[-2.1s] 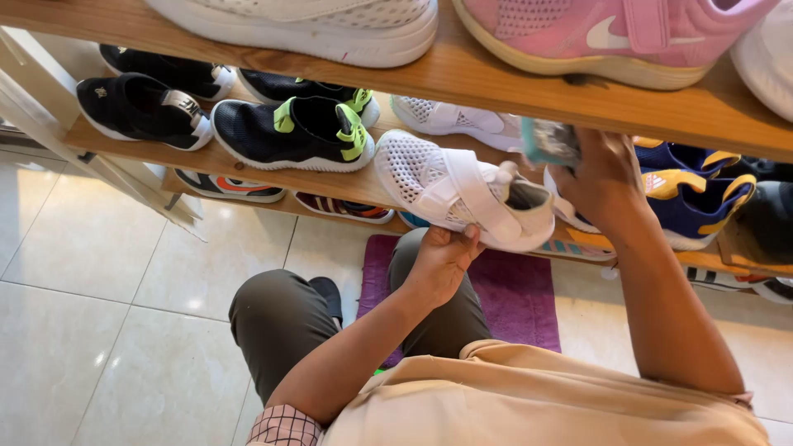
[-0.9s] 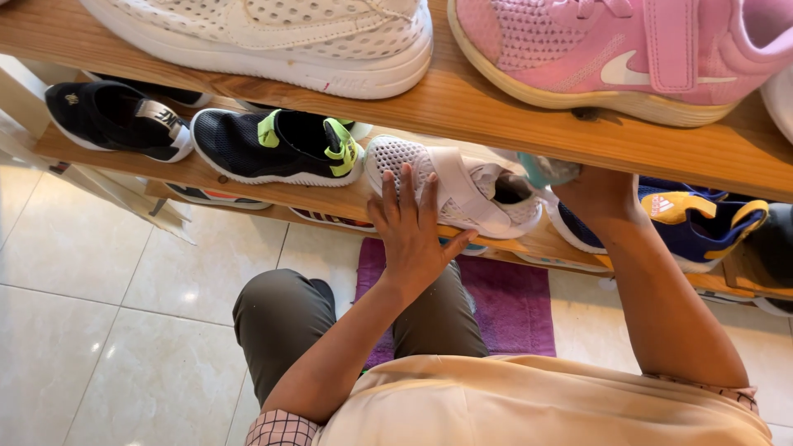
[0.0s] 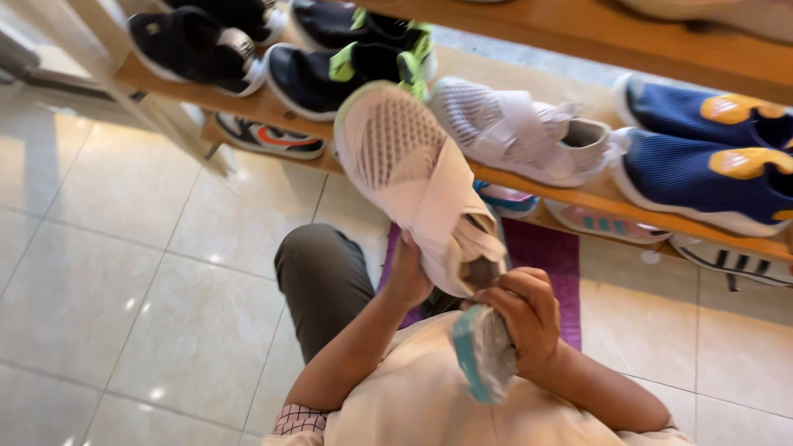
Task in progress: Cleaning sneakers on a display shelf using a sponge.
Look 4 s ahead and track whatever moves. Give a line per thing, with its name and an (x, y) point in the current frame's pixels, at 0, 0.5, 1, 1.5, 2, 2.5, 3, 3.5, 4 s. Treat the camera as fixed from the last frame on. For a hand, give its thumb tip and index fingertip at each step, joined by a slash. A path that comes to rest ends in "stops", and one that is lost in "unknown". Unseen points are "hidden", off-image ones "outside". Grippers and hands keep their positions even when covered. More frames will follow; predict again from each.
teal and grey sponge: (483, 353) (457, 251) (463, 275) (455, 213) (412, 263) (412, 218) (422, 204) (414, 310) (451, 220)
white mesh sneaker with straps: (419, 186) (363, 285) (370, 295) (390, 295) (377, 284) (380, 282) (381, 272) (355, 248) (369, 269)
left hand: (407, 232)/(442, 210) (355, 279)/(417, 286) (364, 287)/(417, 302) (375, 291)/(407, 297) (378, 290)/(403, 270) (391, 286)/(380, 246) (394, 279)/(375, 245) (353, 251)/(390, 238) (364, 270)/(407, 272)
right hand: (463, 313)/(484, 290) (459, 256)/(447, 232) (453, 266)/(450, 258) (466, 220)/(439, 198) (426, 269)/(392, 259) (425, 227)/(400, 211) (435, 216)/(414, 191) (418, 317)/(395, 321) (456, 223)/(442, 201)

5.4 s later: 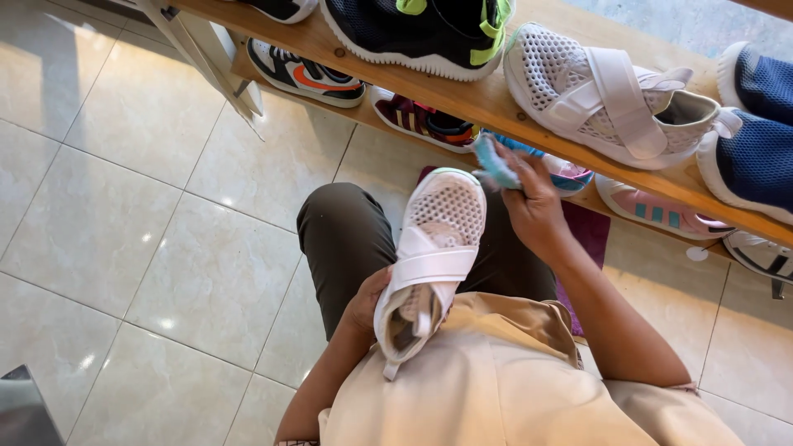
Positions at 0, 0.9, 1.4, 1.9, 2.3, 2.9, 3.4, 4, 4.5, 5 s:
teal and grey sponge: (497, 162) (475, 221) (451, 262) (467, 182) (488, 172) (441, 282) (507, 233) outside outside (732, 82)
white mesh sneaker with straps: (431, 263) (436, 242) (434, 252) (430, 261) (432, 268) (420, 229) (407, 219) (670, 184) (764, 116) (632, 50)
left hand: (393, 267)/(436, 273) (438, 272)/(425, 217) (393, 251)/(438, 247) (393, 256)/(435, 253) (393, 263)/(429, 246) (391, 238)/(427, 226) (424, 207)/(429, 183) (621, 252)/(598, 171) (567, 121)/(574, 64) (569, 125)/(587, 81)
right hand: (503, 191)/(493, 153) (471, 257)/(482, 205) (473, 254)/(449, 235) (482, 204)/(461, 182) (500, 196)/(482, 164) (453, 279)/(437, 273) (507, 245)/(514, 217) (771, 278)/(737, 211) outside (790, 5)/(735, 1)

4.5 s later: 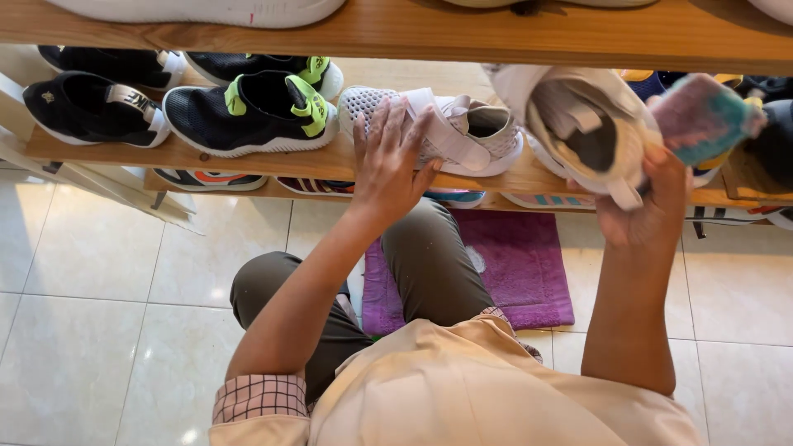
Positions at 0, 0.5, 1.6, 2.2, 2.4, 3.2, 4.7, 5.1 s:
teal and grey sponge: (701, 119) (570, 81) (560, 71) (411, 258) (450, 230) (580, 248) (586, 261) (593, 245)
white mesh sneaker with straps: (576, 124) (477, 79) (424, 63) (424, 63) (424, 63) (424, 63) hidden hidden
blue and pink slip-on sneaker: (449, 198) (449, 198) (449, 198) (449, 198) (411, 184) (468, 258) (606, 395) (596, 346)
left hand: (440, 158)/(426, 110) (445, 160)/(444, 120) (419, 175)/(407, 141) (448, 197)/(448, 172) (470, 194)/(474, 177) (462, 204)/(445, 192) (508, 369)/(475, 307) (502, 337)/(480, 291)
right hand: (655, 155)/(636, 116) (581, 13)/(546, 14) (548, 96)/(574, 57) (421, 241)/(413, 226) (448, 241)/(452, 208) (560, 265)/(583, 234) (597, 283)/(598, 250) (600, 272)/(596, 244)

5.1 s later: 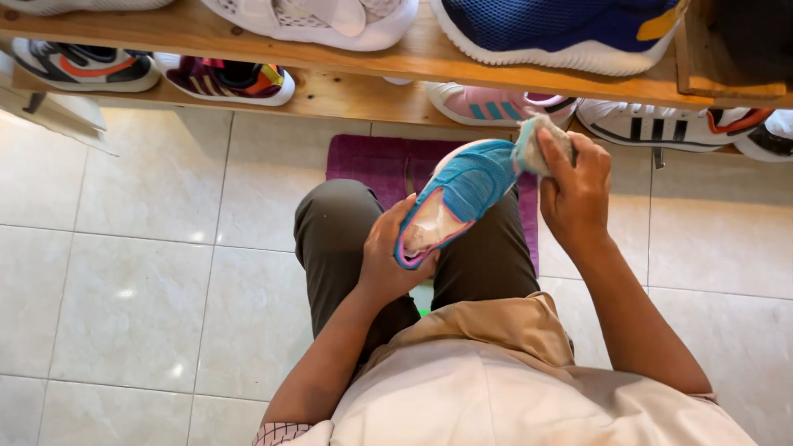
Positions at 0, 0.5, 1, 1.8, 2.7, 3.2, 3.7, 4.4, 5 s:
teal and grey sponge: (540, 146) (484, 207) (525, 144) (490, 148) (456, 201) (472, 190) (518, 126) (424, 242) (504, 120)
blue and pink slip-on sneaker: (456, 201) (459, 209) (455, 222) (447, 223) (442, 218) (437, 200) (446, 201) (436, 186) (427, 185)
left hand: (434, 254)/(406, 200) (443, 248)/(410, 215) (436, 249)/(423, 224) (428, 246)/(422, 227) (439, 250)/(384, 240) (426, 246)/(396, 198) (430, 244)/(406, 204) (377, 203)/(426, 202) (376, 203)/(426, 206)
right hand: (549, 182)/(540, 142) (514, 195)/(496, 178) (530, 178)/(512, 137) (506, 165)/(488, 125) (472, 205)/(447, 191) (494, 192)/(470, 175) (540, 149)/(528, 112) (448, 210)/(425, 206) (508, 150)/(492, 116)

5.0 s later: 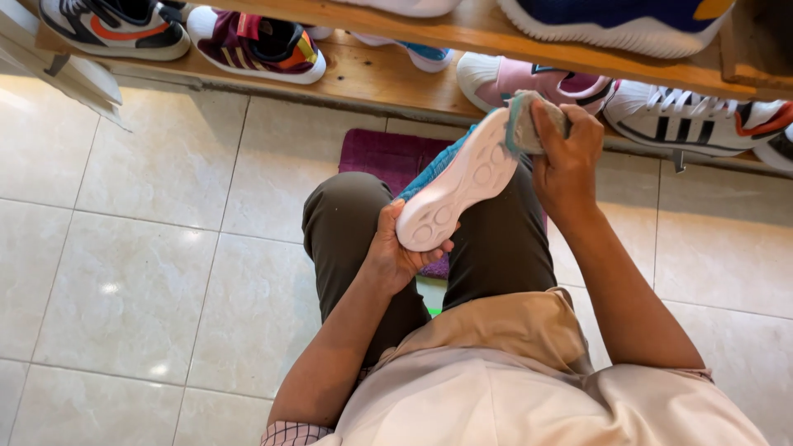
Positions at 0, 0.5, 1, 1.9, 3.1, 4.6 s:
teal and grey sponge: (533, 124) (476, 76) (422, 82) (462, 107) (499, 203) (527, 157)
blue and pink slip-on sneaker: (456, 181) (402, 129) (375, 81) (385, 86) (379, 65) (379, 65)
blue and pink slip-on sneaker: (415, 53) (415, 53) hidden hidden (454, 180) (470, 210)
left hand: (397, 198)/(445, 205) (383, 175)/(389, 161) (428, 125)/(397, 110) (440, 117)/(419, 84) (409, 156)/(474, 183) (477, 196)/(482, 183)
right hand: (533, 154)/(523, 119) (495, 99)/(494, 51) (447, 62)/(438, 38) (462, 98)/(477, 73) (491, 212)/(485, 184) (531, 167)/(524, 126)

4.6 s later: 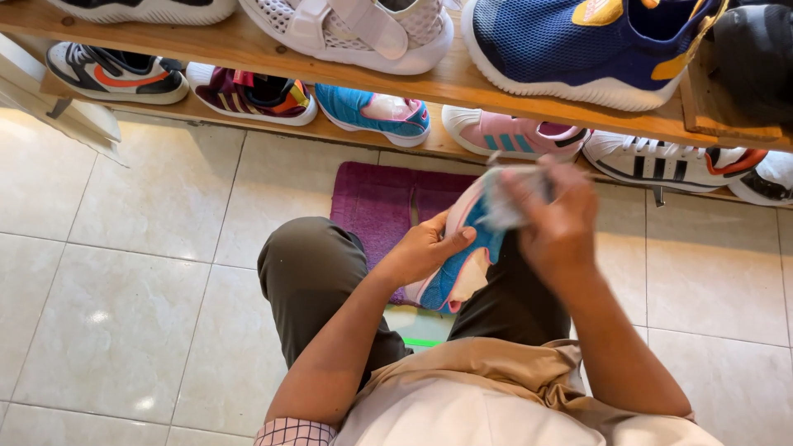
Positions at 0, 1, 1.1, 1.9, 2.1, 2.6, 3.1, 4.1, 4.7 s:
teal and grey sponge: (514, 196) (465, 244) (457, 257) (512, 219) (532, 166) (507, 212) (542, 162) (510, 181) (446, 238)
blue and pink slip-on sneaker: (461, 245) (446, 190) (435, 185) (456, 223) (460, 224) (466, 230) (476, 238) (457, 215) (450, 221)
left hand: (468, 231)/(473, 218) (429, 193)/(431, 185) (416, 186)/(430, 182) (426, 204)/(465, 217) (430, 205)/(468, 221) (445, 203)/(484, 223) (451, 211)/(487, 229) (474, 238)/(448, 187) (415, 218)/(456, 204)
right hand: (519, 205)/(511, 167) (464, 254)/(447, 234) (458, 269)/(442, 250) (517, 221)/(514, 203) (536, 186)/(539, 154) (521, 215)/(508, 196) (546, 184)/(549, 153) (494, 212)/(505, 183) (462, 249)/(433, 235)

